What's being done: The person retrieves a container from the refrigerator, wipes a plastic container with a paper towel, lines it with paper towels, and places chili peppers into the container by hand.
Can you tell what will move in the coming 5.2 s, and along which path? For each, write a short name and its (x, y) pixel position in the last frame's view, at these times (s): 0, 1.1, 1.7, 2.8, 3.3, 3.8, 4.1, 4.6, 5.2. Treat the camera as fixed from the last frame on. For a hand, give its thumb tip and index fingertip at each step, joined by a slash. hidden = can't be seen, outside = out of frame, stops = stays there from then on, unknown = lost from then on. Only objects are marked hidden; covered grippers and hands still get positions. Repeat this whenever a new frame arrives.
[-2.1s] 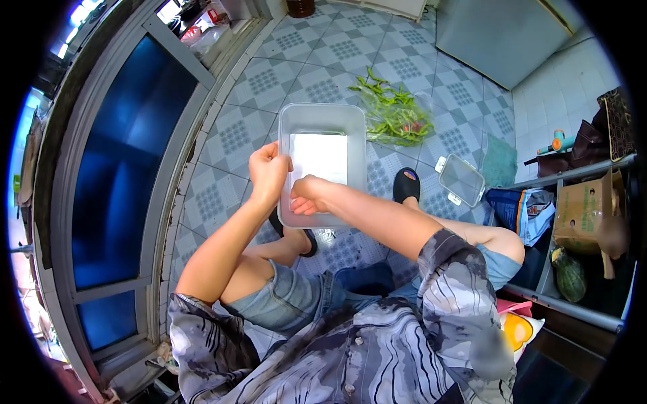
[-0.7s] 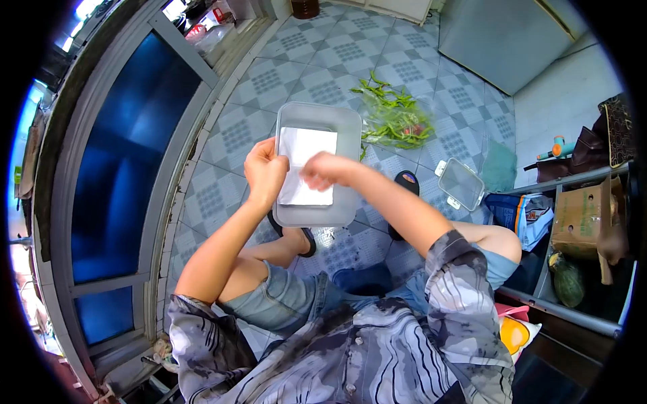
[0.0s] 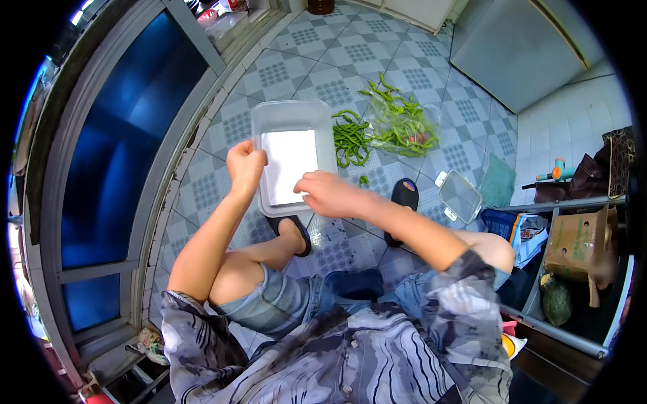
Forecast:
clear plastic container: (293, 158) (268, 162) (287, 155) (301, 149) (303, 155) stops
white folded paper towel: (290, 167) (273, 171) (292, 165) (304, 155) (306, 160) stops
clear plastic bag of chili peppers: (403, 125) (403, 125) (403, 125) (403, 125) (416, 146) stops
left hand: (259, 156)/(260, 159) (242, 169)/(244, 170) (258, 163)/(259, 165) (277, 164)/(278, 163) (279, 169)/(279, 164) (287, 169)/(285, 169) (282, 160)/(270, 157) (308, 160)/(300, 146) (286, 164)/(272, 155)
right hand: (308, 199)/(300, 193) (411, 348)/(407, 349) (478, 269)/(480, 270) (387, 146)/(381, 142) (436, 171)/(432, 171) (375, 131)/(373, 122) (377, 133)/(380, 129) (389, 132)/(394, 130) (418, 133)/(414, 139)

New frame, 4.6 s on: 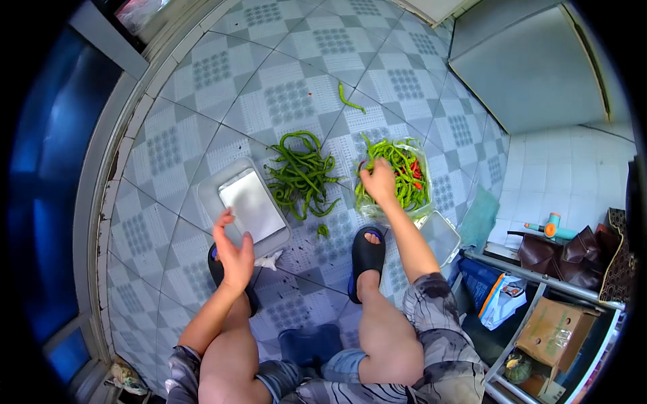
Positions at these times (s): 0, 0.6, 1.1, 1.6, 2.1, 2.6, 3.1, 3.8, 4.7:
clear plastic container: (245, 207) (245, 207) (243, 210) (253, 214) (265, 220) stops
white folded paper towel: (252, 205) (252, 205) (247, 205) (259, 210) (268, 215) stops
small light green chili pepper: hidden (402, 180) (236, 206) (249, 203) (256, 210) (255, 211) (255, 214) hidden hidden
small bunch of light green chilies: hidden hidden hidden (384, 172) (392, 178) (321, 183) (254, 215) stops
bunch of green and brownish chilies: hidden hidden hidden hidden hidden hidden hidden (358, 168) (447, 180)
left hand: (245, 237)/(232, 219) (218, 229)/(198, 217) (227, 234)/(214, 222) (240, 249)/(229, 225) (256, 255)/(241, 232) (257, 251)/(240, 231) (256, 253)/(245, 242) stops
right hand: (364, 171)/(370, 167) (406, 186)/(400, 195) (254, 214)/(265, 205) (373, 169)/(386, 165) (415, 173)/(411, 178) (349, 188)/(338, 197) (314, 219)/(313, 213) (351, 184)/(366, 173) (439, 180)/(450, 178)

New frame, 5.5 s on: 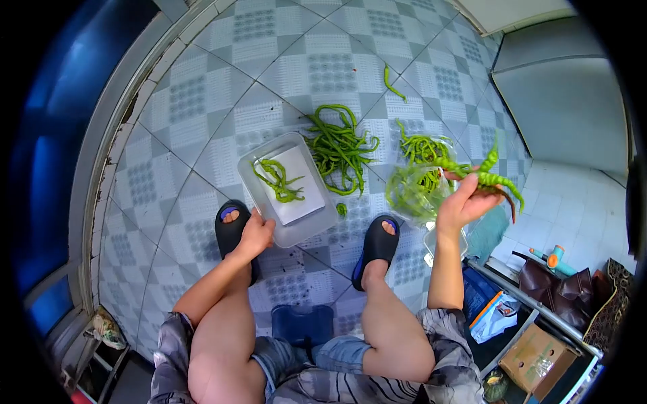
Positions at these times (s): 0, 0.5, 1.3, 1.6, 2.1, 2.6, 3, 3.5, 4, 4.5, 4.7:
white folded paper towel: (291, 185) (290, 182) (295, 186) (294, 186) (294, 189) (294, 188) (295, 187) (302, 192) (308, 192) (305, 191) (300, 197)
clear plastic bag of chili peppers: (422, 176) (422, 176) (425, 176) (430, 192) (425, 185) stops
bunch of green and brownish chilies: (485, 177) (282, 193) (281, 187) (282, 186) (281, 187) (281, 185) (282, 186) (289, 192) (296, 193) (293, 193) (291, 193)
handful of long light green chilies: hidden hidden hidden hidden hidden hidden (430, 191) (441, 189) (473, 208) (430, 187) (337, 196)
left hand: (271, 221)/(264, 212) (271, 221)/(266, 208) (272, 221)/(266, 209) (272, 220)/(267, 209) (272, 220)/(265, 204) (270, 219)/(264, 205) (271, 221)/(266, 205) (283, 232)/(272, 213) (289, 228)/(284, 228) stops
right hand: (475, 176)/(492, 176) (295, 214)/(298, 202) (403, 216)/(400, 221) (424, 252)/(427, 251) (427, 205)/(438, 196) (411, 192)/(442, 173) (413, 190)/(437, 171) (436, 191)/(451, 184) (480, 208)/(487, 208) (432, 183)/(443, 178) (335, 194)/(343, 182)

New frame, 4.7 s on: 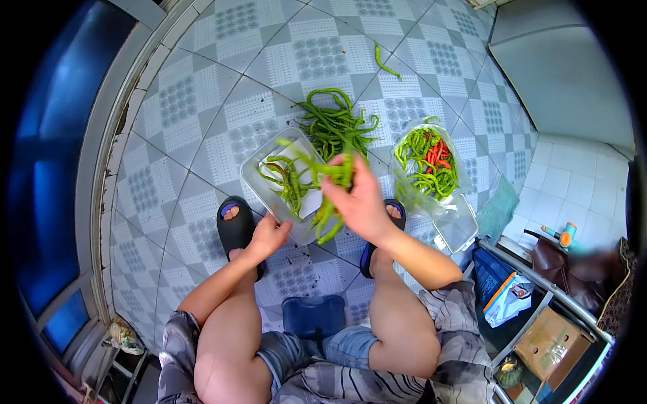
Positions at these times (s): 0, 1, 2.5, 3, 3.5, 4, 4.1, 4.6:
handful of long light green chilies: (329, 184) (286, 169) (297, 172) (296, 175) (297, 176) (297, 176) (296, 177) (290, 177)
bunch of red chili peppers: (438, 156) (438, 156) (426, 153) (430, 153) (437, 187) (438, 197) (407, 213) (313, 196)
left hand: (290, 223)/(283, 220) (289, 222)/(284, 218) (290, 221)/(282, 214) (288, 222)/(282, 210) (289, 223)/(283, 211) (289, 222)/(284, 214) (288, 222)/(285, 214) (289, 222)/(282, 207)
right hand: (326, 182)/(333, 169) (278, 198)/(270, 180) (417, 159)/(428, 152) (439, 150)/(445, 148) (444, 184)/(444, 182) (442, 195)/(434, 192) (411, 207)/(402, 204) (325, 205)/(327, 193)

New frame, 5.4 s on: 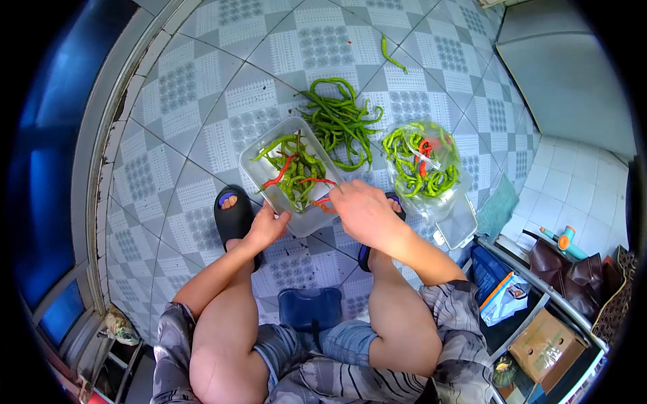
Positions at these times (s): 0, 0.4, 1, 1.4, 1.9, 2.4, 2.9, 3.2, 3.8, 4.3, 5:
white folded paper towel: (293, 167) (306, 173) (306, 173) (306, 173) (306, 173) (306, 173) (306, 173) (306, 173) (306, 173) (300, 175) (294, 176)
bunch of red chili peppers: (311, 189) (306, 190) (327, 186) (327, 186) (327, 186) (327, 186) (327, 186) (327, 186) (327, 186) (317, 178) (311, 177)
curved light green chili pepper: hidden hidden hidden hidden hidden hidden (457, 171) (422, 158) (282, 194) (285, 201) (279, 202)
left hand: (288, 212)/(281, 202) (267, 187)/(246, 161) (275, 164)/(279, 158) (286, 175)/(290, 160) (282, 196)/(283, 170) (281, 199)/(277, 167) (279, 198)/(274, 166) (268, 190)/(248, 158) (264, 190)/(240, 159) (259, 192)/(235, 172) (255, 194)/(242, 175)
right hand: (346, 208)/(343, 200) (329, 201)/(326, 189) (428, 178)/(430, 169) (428, 144)/(438, 144) (394, 139)/(416, 124) (429, 154)/(438, 137) (455, 181)/(462, 175) (440, 188)/(442, 173) (287, 210)/(285, 206) (373, 131)/(369, 127) (356, 122)/(357, 117)

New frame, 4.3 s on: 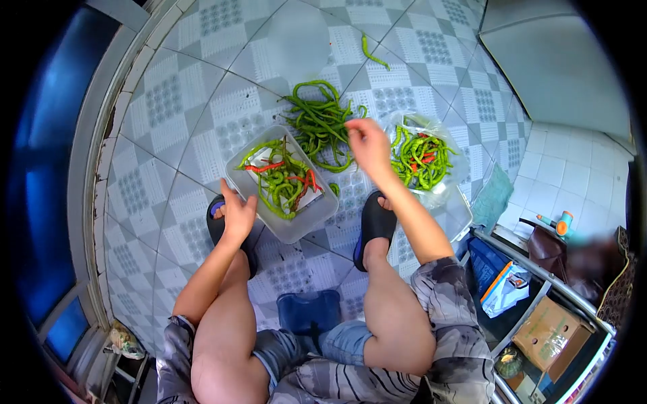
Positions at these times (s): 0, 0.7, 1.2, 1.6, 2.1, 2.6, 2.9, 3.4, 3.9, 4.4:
clear plastic container: (282, 184) (275, 186) (251, 173) (228, 203) stops
white folded paper towel: (287, 180) (282, 181) (257, 168) hidden hidden hidden hidden hidden (258, 170) (258, 170)
handful of long light green chilies: (278, 177) (272, 178) (249, 166) hidden hidden hidden hidden hidden (253, 168) (253, 168)
bunch of red chili peppers: (305, 182) (300, 181) (276, 169) hidden hidden hidden hidden hidden (276, 172) (276, 172)
curved light green chili pepper: (275, 207) (268, 208) (250, 199) hidden hidden hidden hidden hidden hidden hidden
long dark green chili pepper: hidden (337, 120) (345, 103) (495, 158) hidden hidden hidden hidden (427, 270) (449, 292)
left hand: (249, 199)/(223, 181) (244, 201)/(231, 184) (216, 188)/(190, 177) (324, 253)/(330, 211) unknown
right hand: (356, 131)/(352, 127) (339, 123)/(340, 118) (353, 122)/(360, 119) (471, 229)/(489, 212) unknown

